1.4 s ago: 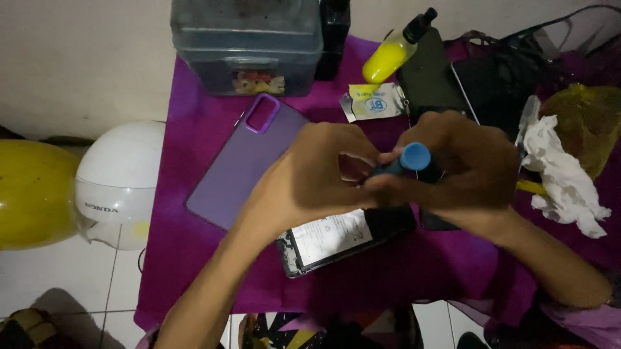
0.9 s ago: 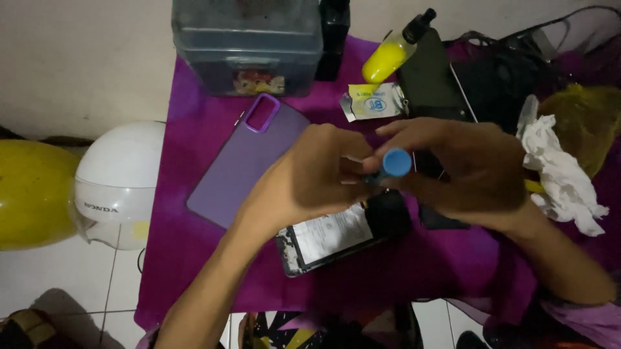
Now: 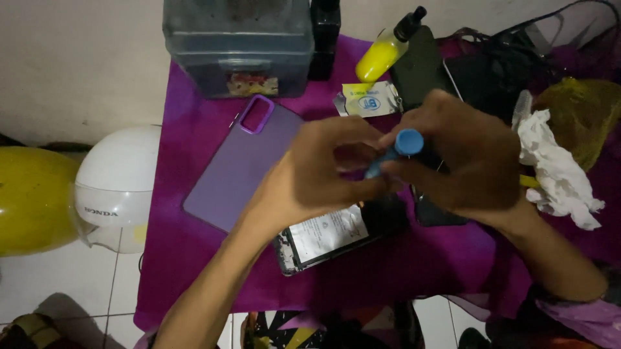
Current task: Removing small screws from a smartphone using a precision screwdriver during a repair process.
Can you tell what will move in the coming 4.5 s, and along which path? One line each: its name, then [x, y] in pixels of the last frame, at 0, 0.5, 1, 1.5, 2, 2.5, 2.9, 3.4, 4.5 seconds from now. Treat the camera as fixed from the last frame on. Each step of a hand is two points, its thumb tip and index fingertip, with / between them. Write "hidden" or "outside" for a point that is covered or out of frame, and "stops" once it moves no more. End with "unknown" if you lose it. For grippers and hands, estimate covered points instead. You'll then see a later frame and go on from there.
blue precision screwdriver: [388, 159] [395, 159] [405, 151] [413, 147] [403, 154] [415, 151] [400, 155] [401, 152] [475, 130]
opened smartphone with exposed battery: [340, 231] [340, 231] [340, 231] [340, 231] [340, 231] [340, 231] [340, 231] [342, 226] [351, 213]
left hand: [391, 182]/[392, 164] [393, 178]/[394, 177] [400, 178]/[386, 168] [398, 171]/[394, 160] [396, 177]/[390, 168] [402, 172]/[387, 135] [391, 179]/[381, 131] [357, 205]/[324, 186] [371, 185]/[357, 189]
right hand: [379, 163]/[383, 142] [389, 160]/[400, 124] [394, 175]/[399, 117] [382, 168]/[429, 138] [382, 166]/[384, 146] [380, 167]/[404, 139] [390, 168]/[382, 147] [384, 156]/[396, 146] [440, 153]/[416, 139]

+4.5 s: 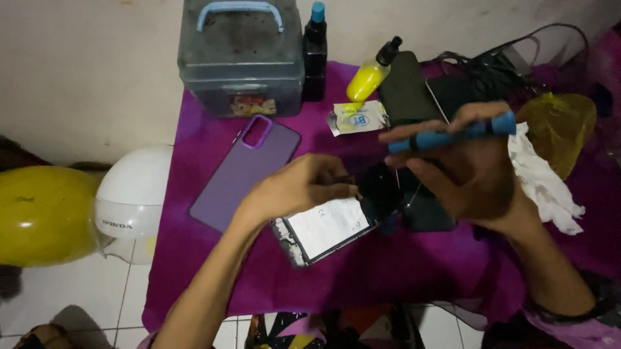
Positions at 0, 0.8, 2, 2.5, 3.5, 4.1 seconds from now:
blue precision screwdriver: [439, 139] [455, 199] [443, 189] [432, 187] [422, 178] [491, 83]
opened smartphone with exposed battery: [338, 215] [341, 212] [336, 215] [340, 220] [342, 233] [339, 236]
left hand: [358, 192]/[346, 196] [360, 191]/[321, 198] [360, 195]/[320, 200] [360, 198]/[322, 207] [360, 205]/[329, 201] [356, 206]/[354, 198]
right hand: [409, 159]/[391, 148] [410, 196]/[399, 177] [417, 196]/[410, 187] [396, 197]/[409, 177] [396, 190]/[396, 178] [469, 104]/[471, 94]

